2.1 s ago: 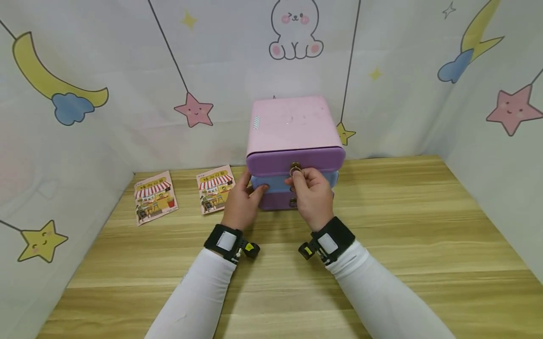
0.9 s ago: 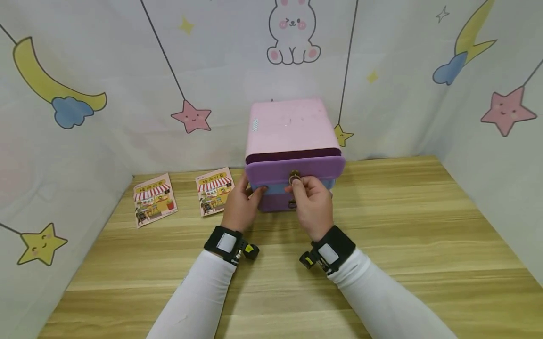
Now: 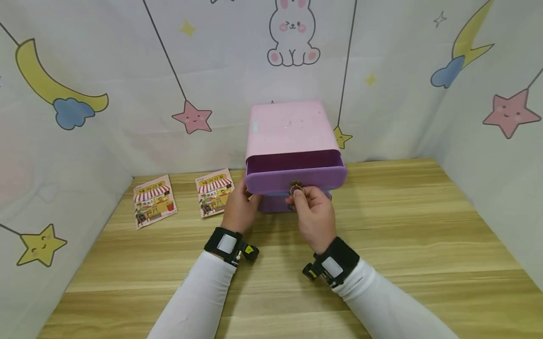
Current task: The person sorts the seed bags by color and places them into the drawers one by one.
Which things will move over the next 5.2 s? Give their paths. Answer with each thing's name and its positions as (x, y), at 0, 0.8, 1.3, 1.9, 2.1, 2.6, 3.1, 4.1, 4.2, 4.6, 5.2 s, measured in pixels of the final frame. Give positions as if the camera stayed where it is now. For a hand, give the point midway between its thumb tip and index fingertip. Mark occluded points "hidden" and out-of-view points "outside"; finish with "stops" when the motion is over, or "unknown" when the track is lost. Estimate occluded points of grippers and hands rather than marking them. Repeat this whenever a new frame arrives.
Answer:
purple plastic drawer with ring pull: (295, 175) (297, 180) (298, 183) (298, 186) (299, 187) stops
left hand: (257, 180) (253, 181) (252, 180) (252, 180) (252, 180) (251, 180) (251, 180) (237, 187) (231, 190) (222, 199) (220, 203)
right hand: (290, 195) (291, 205) (293, 211) (293, 216) (294, 217) (293, 221) stops

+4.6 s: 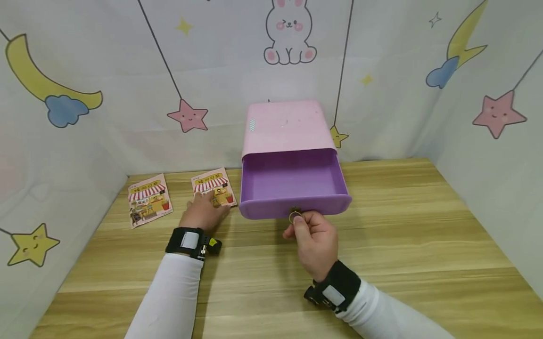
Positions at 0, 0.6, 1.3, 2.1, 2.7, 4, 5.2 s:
pink seed packet with striped awning picture: (213, 191) (214, 191) (217, 200) (214, 202) (209, 199) (193, 155) (229, 149)
left hand: (218, 197) (216, 202) (212, 210) (207, 205) (200, 200) (177, 163) (200, 156)

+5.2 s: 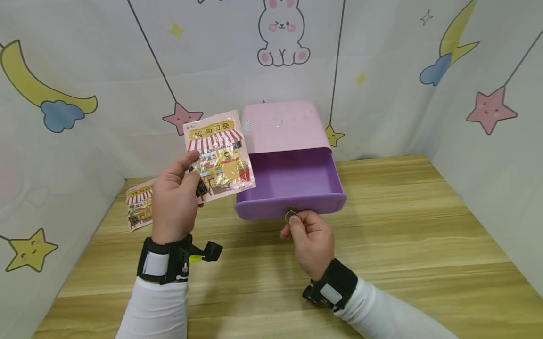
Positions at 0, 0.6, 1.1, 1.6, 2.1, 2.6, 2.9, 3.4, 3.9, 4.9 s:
purple plastic drawer with ring pull: (291, 189) (291, 190) (292, 190) (294, 191) (296, 192) (296, 193) (297, 194) (298, 196) (296, 200) (293, 201)
pink seed packet with striped awning picture: (220, 156) (237, 164) (245, 181) (253, 194) (259, 195) (261, 190) (263, 185) (267, 177) (271, 173) (273, 174)
left hand: (194, 161) (213, 164) (218, 178) (227, 186) (231, 189) (237, 179) (239, 175) (244, 171) (248, 168) (257, 165)

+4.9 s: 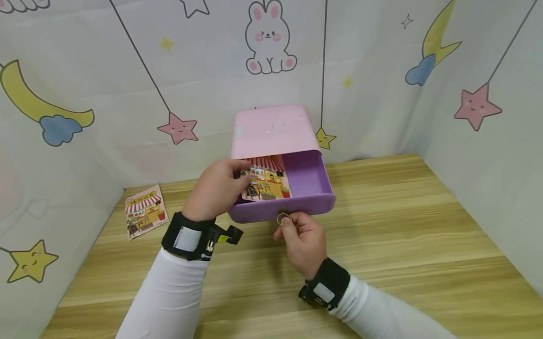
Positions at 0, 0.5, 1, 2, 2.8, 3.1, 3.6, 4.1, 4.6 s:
left hand: (249, 169) (254, 170) (256, 175) (254, 171) (258, 170) (257, 170) (247, 164) (209, 162) (162, 190)

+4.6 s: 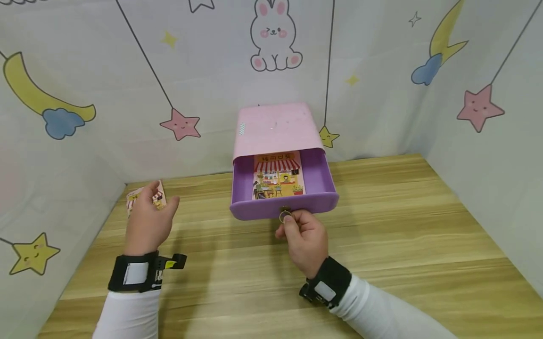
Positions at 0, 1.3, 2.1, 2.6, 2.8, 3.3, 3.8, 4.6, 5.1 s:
pink seed packet with striped awning picture: (148, 200) (148, 200) (162, 206) (169, 213) (168, 214) (163, 214) (160, 216) (154, 215) (150, 201)
left hand: (165, 187) (156, 225) (156, 228) (157, 237) (155, 236) (153, 233) (147, 234) (140, 225) (131, 212)

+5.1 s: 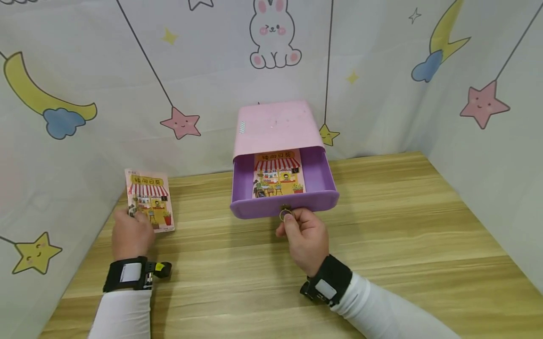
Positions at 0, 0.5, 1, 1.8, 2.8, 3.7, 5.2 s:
pink seed packet with striped awning picture: (149, 201) (153, 186) (153, 175) (167, 159) (208, 162) (237, 190) (253, 198)
left hand: (132, 212) (135, 203) (134, 192) (140, 177) (181, 176) (203, 189) (222, 190)

